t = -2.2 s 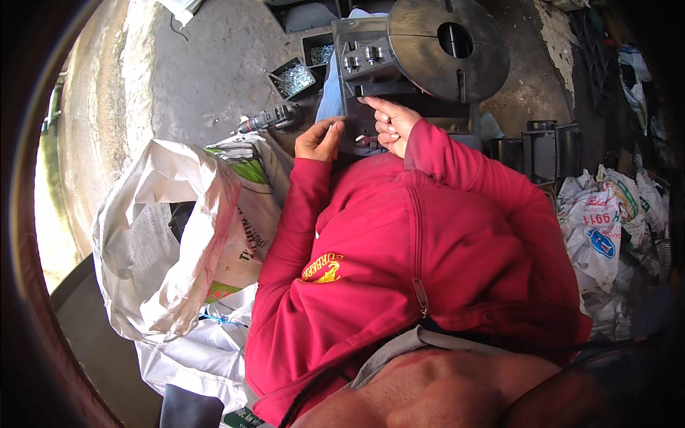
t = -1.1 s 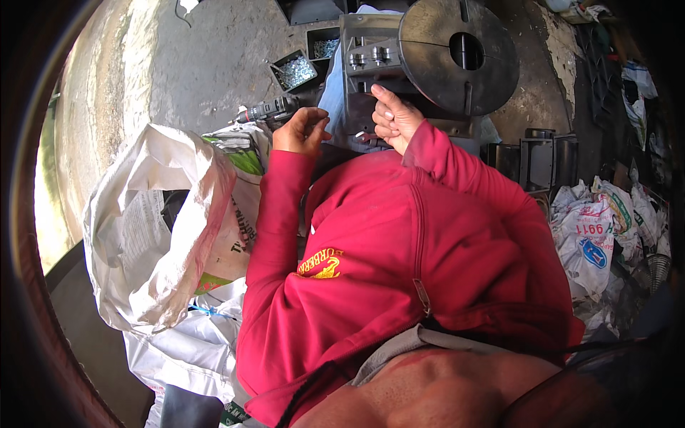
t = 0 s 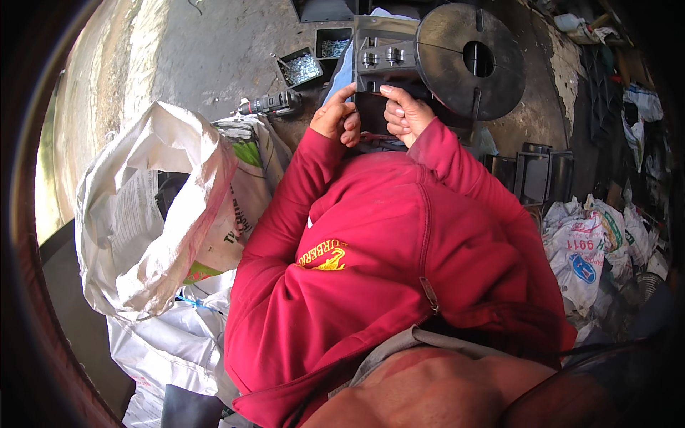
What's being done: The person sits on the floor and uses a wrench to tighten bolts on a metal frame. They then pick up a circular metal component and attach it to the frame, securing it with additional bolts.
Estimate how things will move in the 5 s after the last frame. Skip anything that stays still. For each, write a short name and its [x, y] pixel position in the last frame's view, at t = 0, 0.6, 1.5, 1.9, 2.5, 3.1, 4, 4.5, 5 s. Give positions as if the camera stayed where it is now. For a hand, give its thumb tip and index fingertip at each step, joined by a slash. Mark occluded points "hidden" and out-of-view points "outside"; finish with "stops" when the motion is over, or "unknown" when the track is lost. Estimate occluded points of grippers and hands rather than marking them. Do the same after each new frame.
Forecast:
black metal frame with slotted round plate: [430, 71] [434, 72] [423, 72] [413, 72] [399, 74] [394, 72] [390, 66] stops
small silver bolt: hidden hidden [352, 86] [369, 86] hidden hidden hidden hidden hidden
left hand: [347, 104]/[359, 87] [341, 101]/[344, 91] [354, 93]/[346, 75] [362, 90]/[360, 85] [357, 93]/[362, 92] [360, 91]/[357, 80] [360, 90]/[363, 79] [361, 94]/[364, 85] [355, 81]/[346, 75]
right hand: [384, 85]/[399, 104] [384, 87]/[401, 108] [379, 88]/[385, 99] [376, 90]/[382, 98] [371, 92]/[376, 98] [368, 96]/[367, 86] [367, 87]/[369, 97] [365, 87]/[374, 96] [366, 87]/[368, 92]

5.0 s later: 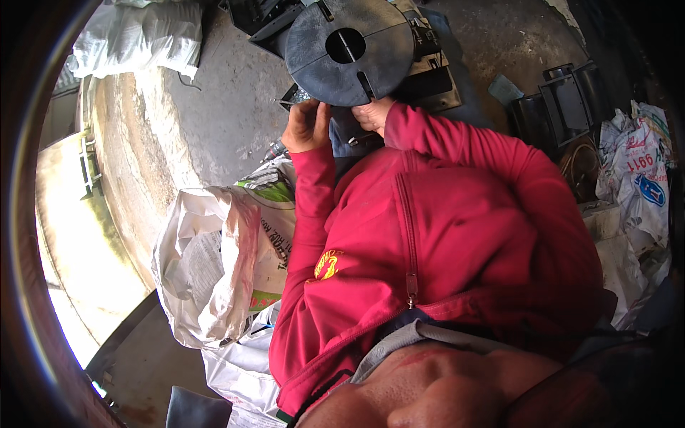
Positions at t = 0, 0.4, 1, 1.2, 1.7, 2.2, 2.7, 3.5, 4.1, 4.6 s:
silver open-end wrench: [362, 138] [362, 138] [344, 145] [339, 147] [324, 154] [308, 123] [320, 140] [310, 116] stops
black metal frame with slotted round plate: [348, 71] [351, 67] [359, 65] [356, 65] [358, 65] [358, 65] [362, 62] stops
left hand: [324, 102]/[314, 101] [338, 128]/[327, 122] [364, 147]/[363, 137] [359, 150]/[357, 140] [331, 147]/[331, 142] [325, 107]/[314, 102] [336, 155]/[334, 139] [311, 140]/[299, 117] [314, 140]/[304, 119] [312, 135]/[303, 114]
right hand: [338, 100]/[343, 104] [336, 101]/[353, 106] stops

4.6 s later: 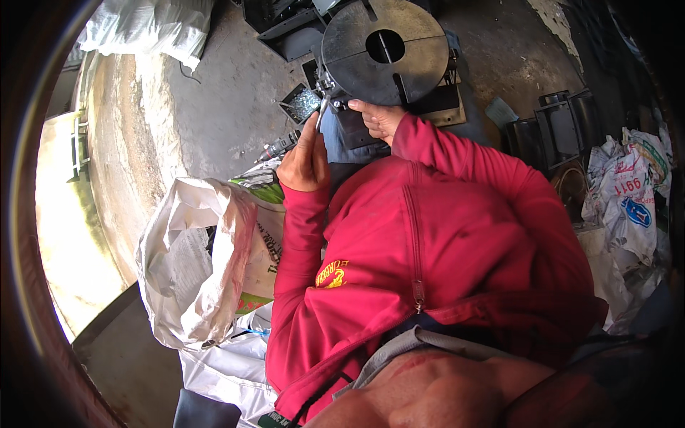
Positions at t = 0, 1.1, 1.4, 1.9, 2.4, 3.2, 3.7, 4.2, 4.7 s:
silver open-end wrench: [320, 117] [325, 96] [336, 99] [340, 95] [319, 100] [332, 110] [328, 109] [334, 103] [335, 100]
black metal frame with slotted round plate: [377, 72] [388, 70] [395, 65] [398, 62] [392, 64] [385, 66] [383, 69] [385, 69] [387, 65]
left hand: [318, 137]/[313, 114] [344, 120]/[323, 64] [345, 117]/[325, 64] [348, 112]/[327, 56] [319, 118]/[303, 94] [321, 134]/[323, 110] [318, 132]/[314, 111] [343, 105]/[330, 102] [347, 103]/[334, 101]

